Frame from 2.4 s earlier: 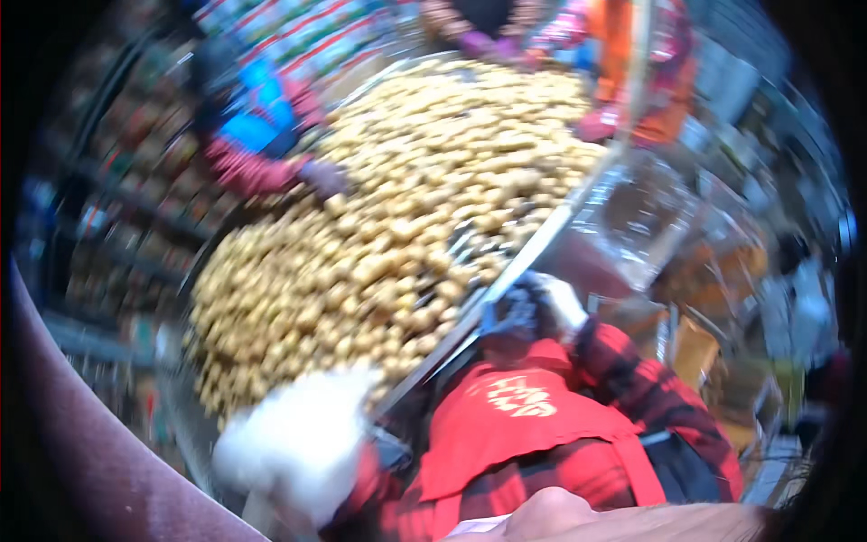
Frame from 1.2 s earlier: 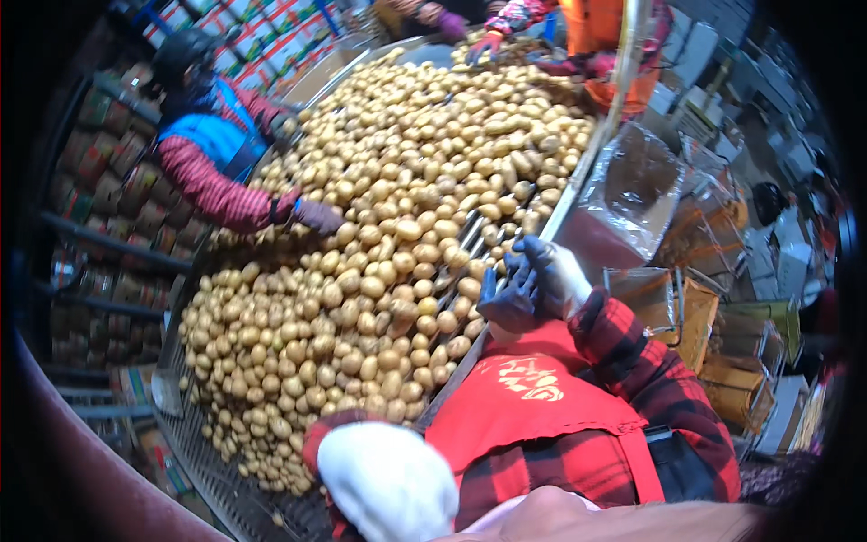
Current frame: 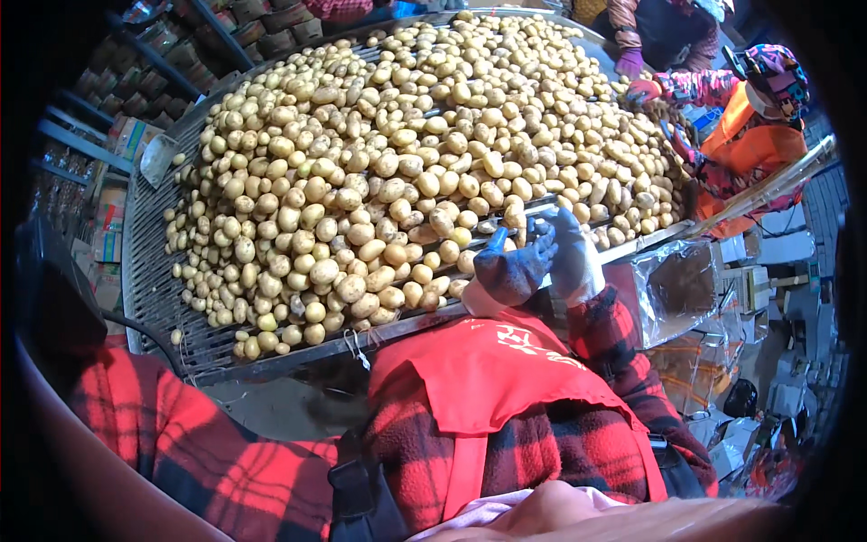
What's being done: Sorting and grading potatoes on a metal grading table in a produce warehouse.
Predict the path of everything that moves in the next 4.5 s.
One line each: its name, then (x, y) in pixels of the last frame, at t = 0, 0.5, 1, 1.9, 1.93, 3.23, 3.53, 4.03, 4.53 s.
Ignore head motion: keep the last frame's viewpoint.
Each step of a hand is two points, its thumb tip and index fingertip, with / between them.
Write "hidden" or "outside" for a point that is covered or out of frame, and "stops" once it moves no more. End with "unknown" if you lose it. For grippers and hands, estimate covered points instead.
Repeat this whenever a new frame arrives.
left hand: (224, 481)/(109, 407) (263, 502)/(178, 463) (260, 480)/(197, 435) (278, 460)/(243, 423) (276, 457)/(240, 419) outside/(195, 138) outside/(204, 538) unknown
right hand: (561, 212)/(543, 218) (570, 222)/(550, 227) (552, 226)/(538, 230) (548, 224)/(533, 231) (550, 226)/(535, 232) (557, 231)/(546, 235) (541, 226)/(528, 230) stops

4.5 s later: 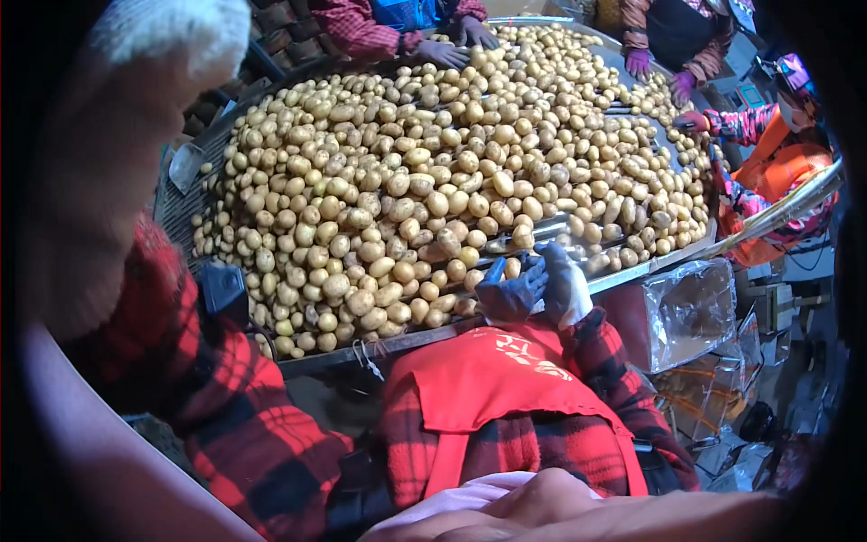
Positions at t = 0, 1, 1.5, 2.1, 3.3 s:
blue-coated white work glove: (508, 291) (482, 250) (561, 256) (534, 247) (408, 225)
right hand: (552, 243)/(538, 246) (529, 266)/(533, 247) (563, 299)/(566, 280) (567, 251)/(571, 233) (442, 260)/(433, 252)

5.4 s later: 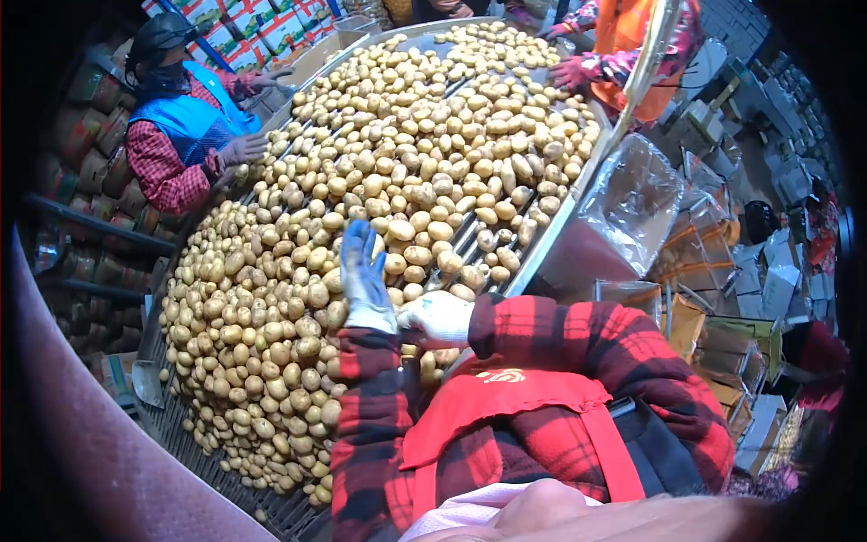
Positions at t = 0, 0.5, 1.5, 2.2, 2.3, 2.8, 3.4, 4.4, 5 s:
left hand: (348, 239)/(353, 222) (354, 243)/(330, 232) (448, 177)/(419, 167) (430, 243)/(393, 230) (451, 230)/(419, 213) (397, 266)/(369, 250) (402, 267)/(369, 253) (506, 263)/(500, 250) (461, 298)/(462, 288)
right hand: (411, 339)/(402, 334) (455, 229)/(438, 202) (439, 170)/(416, 151) (472, 254)/(448, 232) (471, 240)/(450, 222) (410, 236)/(396, 217) (413, 130)/(401, 120) (386, 208)/(369, 203) (488, 180)/(476, 169)

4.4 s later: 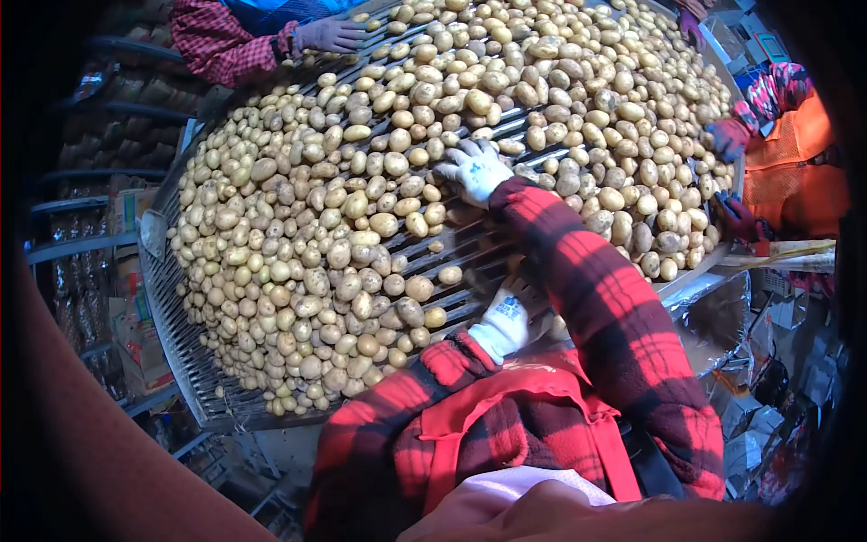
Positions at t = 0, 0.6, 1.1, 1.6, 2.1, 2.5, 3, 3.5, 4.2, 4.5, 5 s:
handful of small potatoes: hidden hidden hidden hidden (432, 329) (430, 318) (424, 325) (420, 312) (432, 299) (422, 302) (421, 311)
left hand: (544, 321)/(548, 304) (481, 329)/(489, 314) (456, 293)/(483, 288) (458, 307)/(466, 281) (426, 308)/(441, 303) (407, 297)/(423, 296) (410, 301)/(417, 305) (412, 291)/(421, 285) (422, 282)/(436, 267) (404, 287)/(412, 280) (403, 294)/(413, 287)
right hand: (459, 183)/(443, 166) (585, 221)/(582, 202) (497, 239)/(502, 228) (498, 220)/(496, 215) (438, 238)/(434, 232) (446, 293)/(444, 267) (487, 160)/(480, 136) (432, 237)/(429, 206) (470, 214)/(472, 196) (487, 254)/(478, 238) (458, 234)/(458, 223)

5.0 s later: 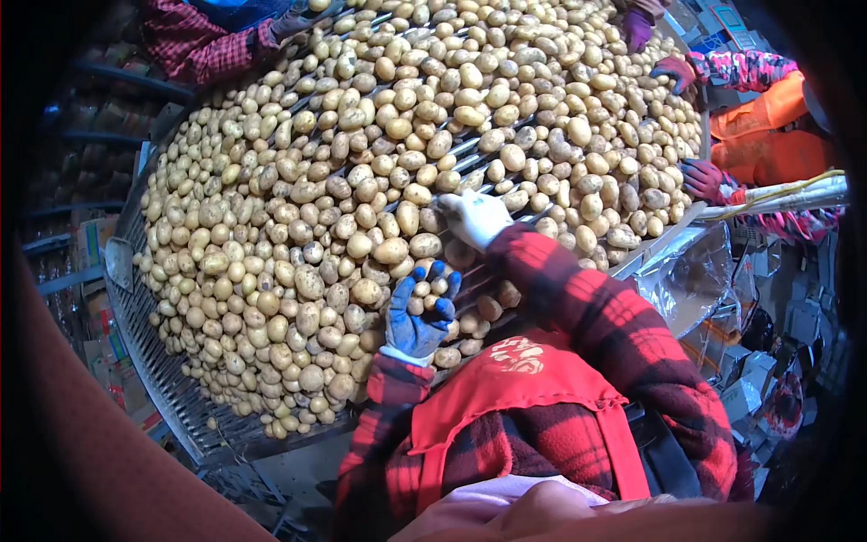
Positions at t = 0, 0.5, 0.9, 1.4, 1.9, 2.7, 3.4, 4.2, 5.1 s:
handful of small potatoes: (427, 295) (430, 294) (426, 298) (413, 312) (466, 281) (535, 302) (668, 244) hidden hidden
small yellow potato: hidden hidden hidden hidden (575, 293) (689, 319) hidden hidden hidden
left hand: (405, 280)/(416, 272) (410, 279)/(420, 268) (404, 282)/(415, 272) (394, 300)/(407, 291) (451, 253)/(479, 248) (536, 272)/(554, 275) (664, 266)/(661, 250) (586, 296)/(598, 262) (493, 325)/(500, 297)
right hand: (450, 214)/(447, 203) (508, 191)/(513, 181) (515, 205)/(503, 177) (439, 122)/(443, 123) (565, 303)/(582, 264) (705, 322)/(700, 318) (665, 259)/(660, 241) (737, 290)/(734, 281) (470, 175)/(457, 155)

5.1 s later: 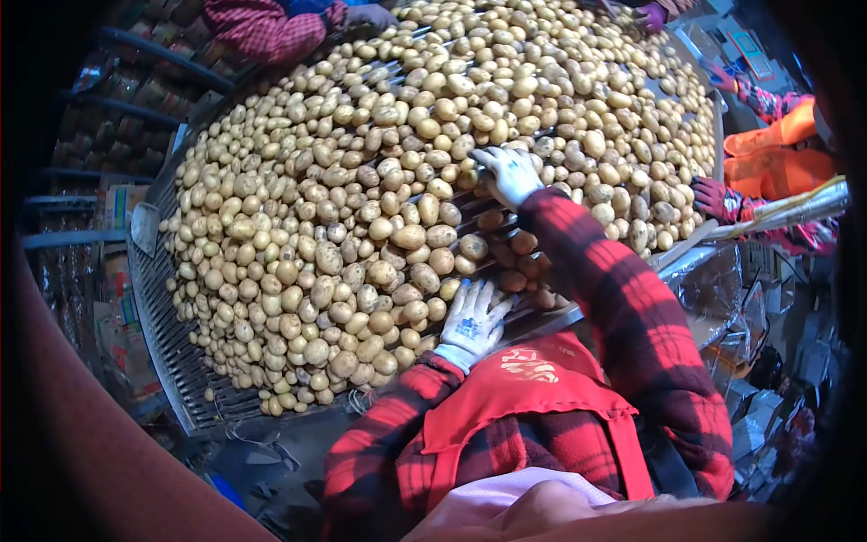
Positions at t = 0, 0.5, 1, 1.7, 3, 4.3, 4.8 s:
left hand: (500, 325)/(509, 298) (503, 320)/(506, 297) (563, 320)/(582, 290) (552, 323)/(566, 297) (529, 301)/(540, 286) (476, 296)/(475, 277) (492, 212)/(490, 188)
right hand: (488, 179)/(477, 159) (506, 211)/(492, 196) (699, 300)/(688, 295) (596, 262)/(605, 232) (634, 359)/(633, 349) (492, 244)/(486, 227) (621, 378)/(626, 362)

